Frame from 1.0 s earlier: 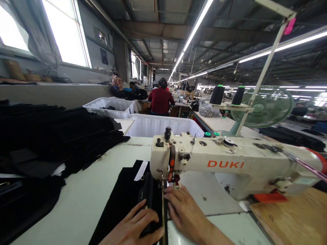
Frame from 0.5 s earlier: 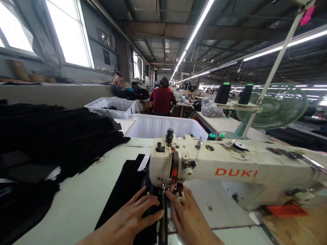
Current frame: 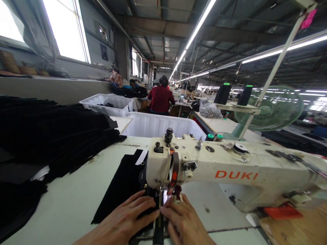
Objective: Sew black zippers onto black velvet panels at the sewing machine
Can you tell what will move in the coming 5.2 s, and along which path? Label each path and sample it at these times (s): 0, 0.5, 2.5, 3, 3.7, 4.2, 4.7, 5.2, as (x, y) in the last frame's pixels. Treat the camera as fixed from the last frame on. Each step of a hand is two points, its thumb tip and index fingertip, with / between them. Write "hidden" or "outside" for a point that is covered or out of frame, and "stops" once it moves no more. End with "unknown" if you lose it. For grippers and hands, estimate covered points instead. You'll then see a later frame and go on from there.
black velvet panel with leather trim: (128, 191) (129, 183) hidden hidden (197, 236) (195, 226) (194, 222) (193, 219)
plain black velvet panel: hidden hidden (72, 137) (79, 181) (121, 234) (123, 226) (125, 221) (125, 218)
black zipper with gold teeth: (160, 208) (161, 199) hidden hidden (159, 236) (160, 229) (160, 226) (160, 223)
left hand: outside/(165, 212) outside/(161, 202) (62, 138)/(58, 134) (93, 189)/(96, 192) outside/(158, 226) outside/(161, 218) (150, 237)/(160, 214) (150, 233)/(159, 212)
right hand: (172, 220)/(157, 211) (170, 213)/(158, 196) unknown

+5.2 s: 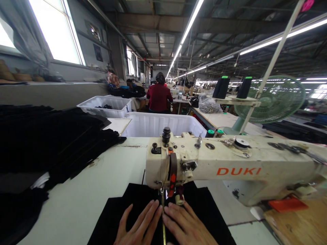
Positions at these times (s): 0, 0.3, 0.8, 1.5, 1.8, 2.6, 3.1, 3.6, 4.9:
black velvet panel with leather trim: (197, 218) (197, 218) (196, 212) (201, 235) outside outside outside outside outside
plain black velvet panel: (129, 220) (129, 221) (130, 215) (123, 244) outside outside outside outside outside
black zipper with gold teeth: (163, 223) (163, 223) (164, 218) (167, 244) outside (167, 242) outside outside outside
left hand: (154, 234)/(163, 212) (154, 233)/(162, 212) (158, 230)/(164, 203) outside/(164, 211) outside outside outside outside outside
right hand: (167, 240)/(161, 217) (168, 237)/(162, 215) (173, 224)/(161, 203) (170, 236)/(161, 213) outside outside outside outside outside

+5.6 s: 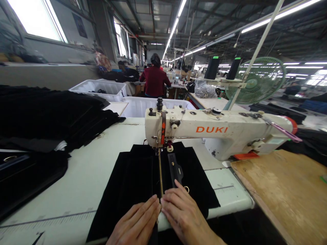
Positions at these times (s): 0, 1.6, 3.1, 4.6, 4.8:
black velvet panel with leather trim: (188, 178) (182, 155) (181, 155) stops
plain black velvet panel: (130, 187) (133, 157) (134, 153) stops
black zipper with gold teeth: (161, 179) (158, 158) (157, 155) stops
left hand: (147, 221)/(163, 210) (152, 177)/(161, 171) (154, 168)/(158, 160) (153, 166)/(158, 162) (154, 166)/(161, 161)
right hand: (164, 208)/(157, 206) (158, 171)/(159, 172) (160, 163)/(158, 160) stops

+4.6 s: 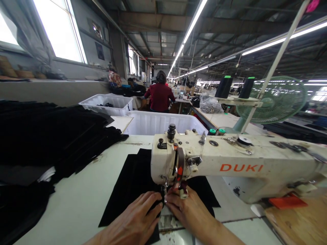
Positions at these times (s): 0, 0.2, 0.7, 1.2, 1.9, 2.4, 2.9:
left hand: (159, 215)/(166, 207) (161, 216)/(169, 206) (159, 217)/(170, 205) (155, 215)/(168, 206) (159, 212)/(168, 210) (156, 213)/(168, 210) (154, 209)/(168, 205)
right hand: (168, 204)/(163, 204) (169, 203)/(162, 202) (176, 193)/(168, 185) (173, 193)/(172, 181) (168, 201)/(165, 200) (168, 198)/(166, 199) (169, 193)/(165, 194)

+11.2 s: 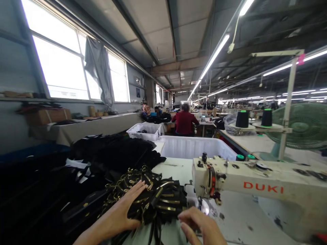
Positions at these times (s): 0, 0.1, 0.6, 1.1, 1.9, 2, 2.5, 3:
left hand: (136, 215)/(147, 185) (138, 206)/(146, 190) (154, 187)/(156, 180) (154, 190)/(156, 181) (158, 187)/(156, 183) (157, 187)/(155, 185) (158, 183)/(156, 182) (160, 181)/(159, 178)

